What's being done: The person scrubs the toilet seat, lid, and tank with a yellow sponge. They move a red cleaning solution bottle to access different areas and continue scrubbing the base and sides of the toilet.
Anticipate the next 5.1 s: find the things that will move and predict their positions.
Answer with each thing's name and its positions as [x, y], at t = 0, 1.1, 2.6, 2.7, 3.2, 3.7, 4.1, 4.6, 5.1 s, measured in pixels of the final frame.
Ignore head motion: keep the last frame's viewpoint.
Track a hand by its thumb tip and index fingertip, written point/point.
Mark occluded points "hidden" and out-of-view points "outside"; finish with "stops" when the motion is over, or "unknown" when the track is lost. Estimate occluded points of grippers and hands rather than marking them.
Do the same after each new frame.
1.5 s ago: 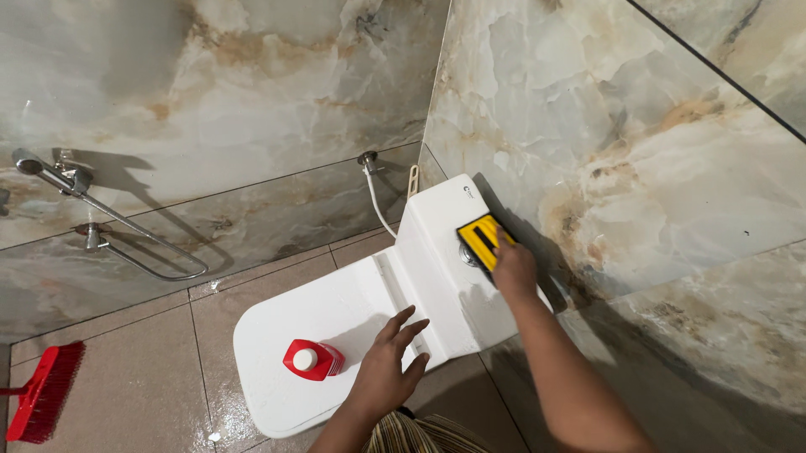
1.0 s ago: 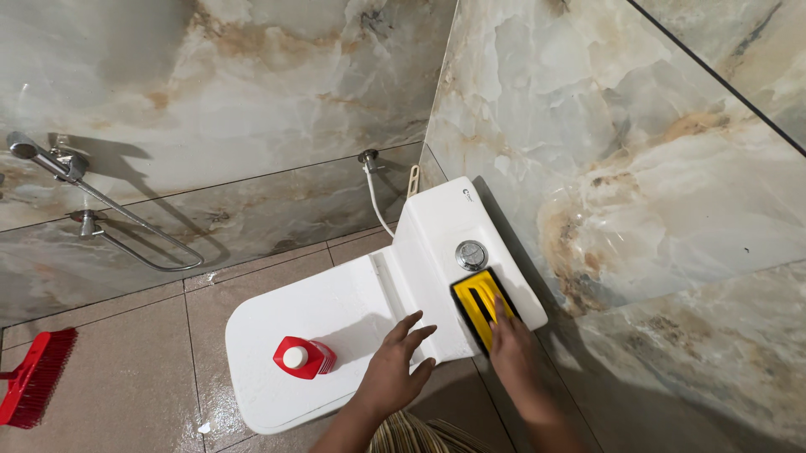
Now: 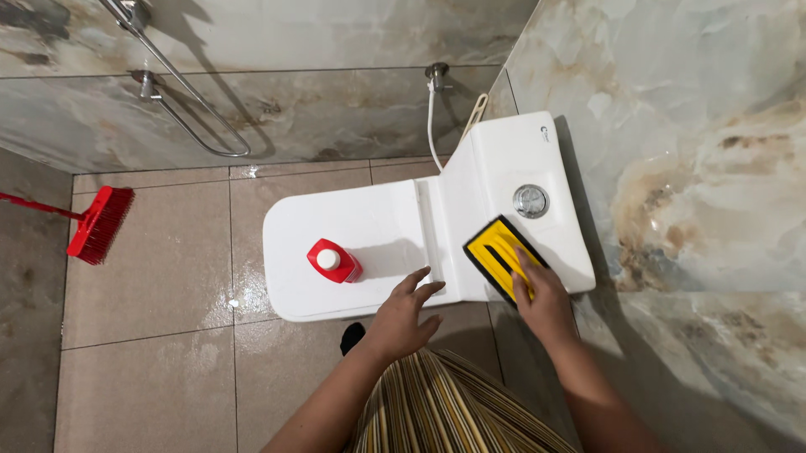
yellow-handled scrubbing sponge: [504, 258] [450, 323] [360, 332] [323, 337] [346, 334] [322, 348] [251, 344] [240, 251] [255, 287]
left hand: [439, 321]/[439, 283] [395, 367]/[399, 339] [338, 381]/[340, 354] [330, 379]/[332, 353] [313, 378]/[312, 351] [272, 393]/[270, 369] [200, 404]/[197, 378] [180, 334]/[178, 310] [185, 304]/[191, 281]
right hand: [515, 275]/[518, 246] [465, 320]/[459, 318] [375, 343]/[351, 331] [326, 354]/[309, 337] [361, 347]/[340, 331] [332, 358]/[326, 339] [258, 354]/[266, 344] [235, 260]/[248, 259] [251, 295]/[247, 286]

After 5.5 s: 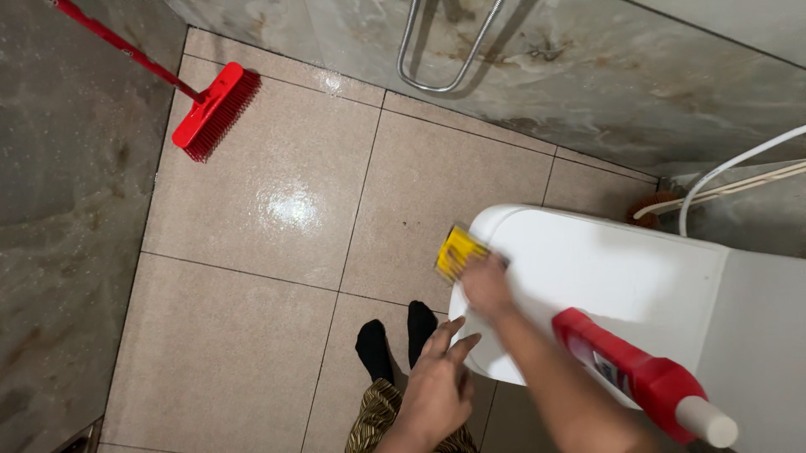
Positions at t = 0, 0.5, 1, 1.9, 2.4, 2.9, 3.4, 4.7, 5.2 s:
yellow-handled scrubbing sponge: [465, 257] [479, 216] [639, 232] [680, 243] [492, 209] [498, 344] [590, 433] [648, 310] [682, 399]
left hand: [459, 383]/[474, 338] [479, 337]/[491, 300] [502, 324]/[518, 292] [506, 331]/[521, 300] [507, 336]/[523, 293] [495, 426]/[509, 376] outside outside/[638, 451] outside
right hand: [469, 277]/[453, 255] [482, 217]/[469, 200] [646, 229]/[651, 224] [689, 235]/[695, 240] [498, 219]/[501, 190] [507, 364]/[504, 327] [586, 451]/[597, 417] [644, 329]/[660, 287] [674, 421]/[679, 381]

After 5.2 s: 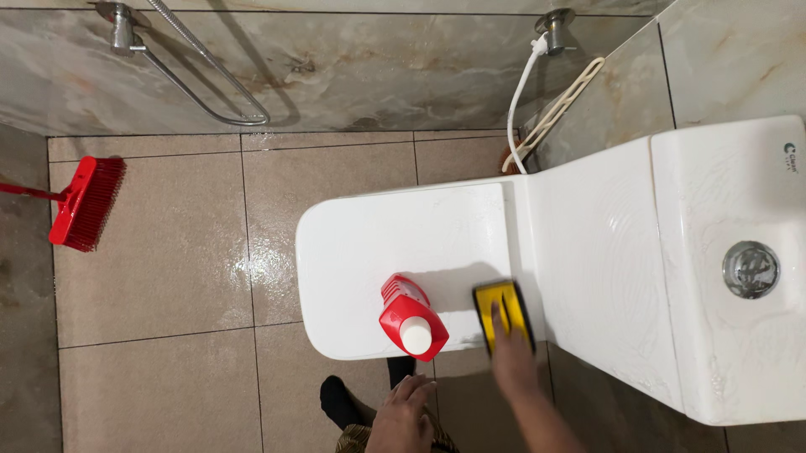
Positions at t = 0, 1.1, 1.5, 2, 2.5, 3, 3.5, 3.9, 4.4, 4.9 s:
yellow-handled scrubbing sponge: [502, 316] [519, 354] [722, 367] [781, 334] [756, 161] [695, 281] outside [740, 300] [717, 310] [703, 293]
left hand: [422, 420]/[432, 384] [451, 434]/[468, 397] outside/[482, 445] outside outside/[608, 418] outside/[661, 422] outside outside/[737, 441] outside/[715, 433] outside/[701, 436]
right hand: [503, 338]/[494, 301] [535, 359]/[543, 333] [719, 405]/[769, 372] [763, 348]/outside [759, 161]/[800, 128] [687, 313]/[680, 270] [790, 342]/outside [744, 314]/[772, 268] [746, 309]/[748, 262] [726, 293]/[725, 248]

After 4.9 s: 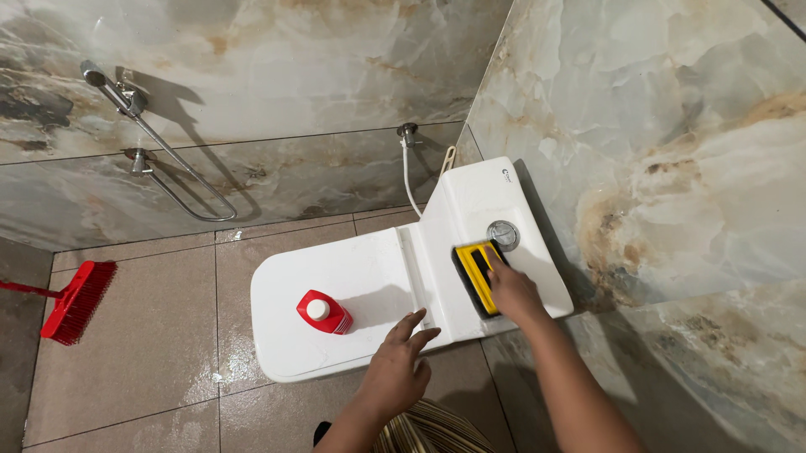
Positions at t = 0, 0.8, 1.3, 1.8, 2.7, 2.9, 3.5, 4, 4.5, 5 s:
yellow-handled scrubbing sponge: [484, 277] [472, 291] [445, 236] [457, 322] [539, 309] [543, 314] [500, 346] [504, 349] [534, 372] [512, 367]
left hand: [420, 366]/[436, 332] [414, 368]/[428, 334] [407, 330]/[418, 301] [420, 335]/[429, 308] [465, 353]/[478, 325] [474, 372]/[488, 339] [508, 383]/[522, 352] [513, 379]/[517, 356] [495, 373]/[486, 375] [432, 371]/[426, 378]
right hand: [491, 273]/[489, 249] [468, 313]/[453, 288] [431, 258]/[430, 237] [443, 340]/[440, 321] [537, 333]/[548, 305] [536, 339]/[555, 319] [504, 357]/[491, 338] [502, 353]/[503, 344] [543, 392]/[560, 375] [521, 387]/[545, 356]

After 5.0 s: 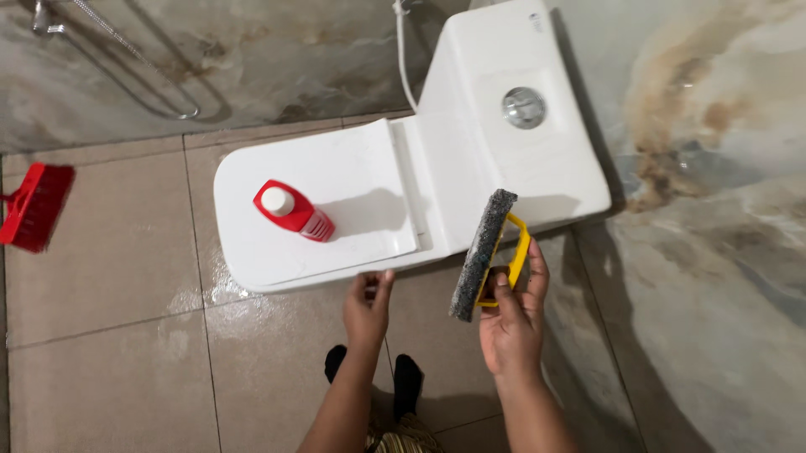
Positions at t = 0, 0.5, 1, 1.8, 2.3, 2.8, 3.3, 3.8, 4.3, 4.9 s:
yellow-handled scrubbing sponge: [489, 255] [401, 286] [367, 344] [291, 312] [301, 309] [289, 314] [356, 307] [325, 313] [343, 314] [432, 292]
left hand: [391, 273]/[386, 282] [353, 346]/[350, 334] outside [277, 377]/[281, 363] [206, 325]/[212, 315] [209, 342]/[214, 330] [230, 327]/[237, 318] [221, 331]/[225, 322] [240, 324]/[246, 314] [267, 313]/[271, 306]
right hand: [499, 278]/[532, 239] [411, 297]/[422, 266] [375, 349]/[381, 316] [299, 324]/[290, 304] [313, 326]/[296, 320] [291, 330]/[274, 329] [361, 318]/[353, 304] [326, 325]/[318, 304] [342, 324]/[337, 304] [428, 291]/[442, 275]

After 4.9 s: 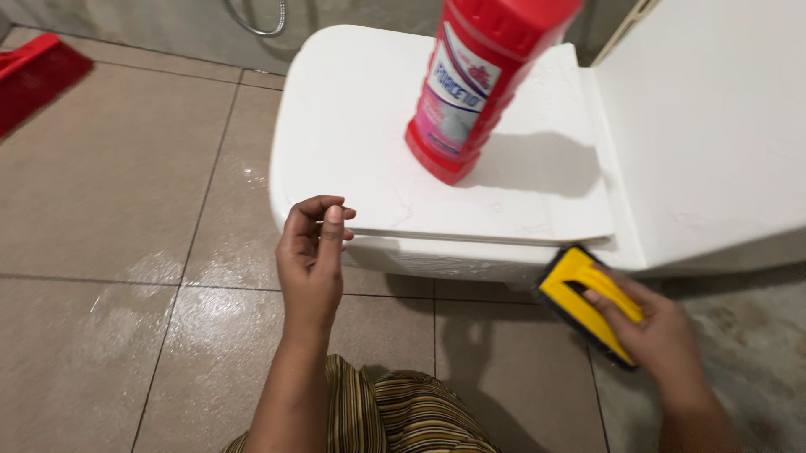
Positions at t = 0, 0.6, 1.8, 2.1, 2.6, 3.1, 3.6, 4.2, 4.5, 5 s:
yellow-handled scrubbing sponge: [592, 305] [463, 278] [695, 267] outside [685, 275] [734, 271] [565, 288] [595, 288] [540, 296] hidden
left hand: [338, 211]/[343, 207] [404, 234]/[405, 229] [520, 308]/[519, 284] [551, 353]/[561, 306] [552, 356]/[556, 311] [550, 354]/[554, 312] [554, 361]/[561, 320] [525, 396]/[523, 351] [499, 405]/[497, 354] [490, 389]/[484, 341]
right hand: [592, 297]/[614, 279] [456, 314]/[466, 290] [714, 276]/[735, 276] outside [702, 302]/[721, 305] [749, 296]/[785, 301] [564, 295]/[563, 286] [601, 294]/[600, 287] [539, 280]/[537, 281] [464, 271]/[458, 268]

